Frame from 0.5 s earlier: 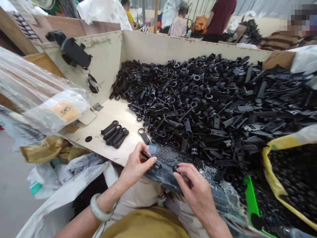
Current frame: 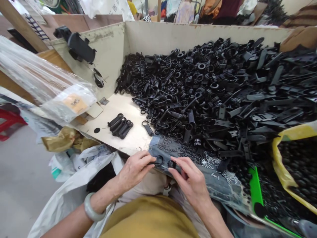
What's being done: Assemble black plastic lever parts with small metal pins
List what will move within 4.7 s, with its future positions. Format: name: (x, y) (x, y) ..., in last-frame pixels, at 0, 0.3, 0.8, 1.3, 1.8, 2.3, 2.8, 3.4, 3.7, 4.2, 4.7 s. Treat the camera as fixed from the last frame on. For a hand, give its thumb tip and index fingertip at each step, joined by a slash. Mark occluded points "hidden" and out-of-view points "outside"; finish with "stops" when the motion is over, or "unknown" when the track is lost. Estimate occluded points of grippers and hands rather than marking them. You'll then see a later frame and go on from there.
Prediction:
black plastic lever with ring end: (157, 161) (155, 164) (161, 185) (170, 176) (172, 177) (175, 189) (168, 170) (167, 172) (168, 174) (169, 180) (163, 149)
black plastic lever mating piece: (174, 166) (167, 163) (175, 173) (177, 174) (177, 176) (183, 191) (174, 171) (172, 171) (173, 172) (175, 180) (164, 147)
left hand: (152, 164)/(156, 162) (157, 170)/(160, 157) (172, 180)/(174, 170) (180, 186)/(181, 173) (178, 183)/(180, 181) (183, 193)/(189, 191) (169, 176)/(169, 153) (178, 178)/(173, 171) (179, 181)/(175, 177) (175, 186)/(174, 185) (163, 151)/(160, 152)
right hand: (172, 167)/(170, 158) (163, 164)/(160, 156) (177, 176)/(172, 166) (180, 179)/(178, 169) (183, 180)/(177, 171) (179, 196)/(178, 173) (176, 170)/(174, 155) (175, 165)/(168, 159) (173, 172)/(167, 162) (175, 184)/(170, 170) (188, 163)/(185, 166)

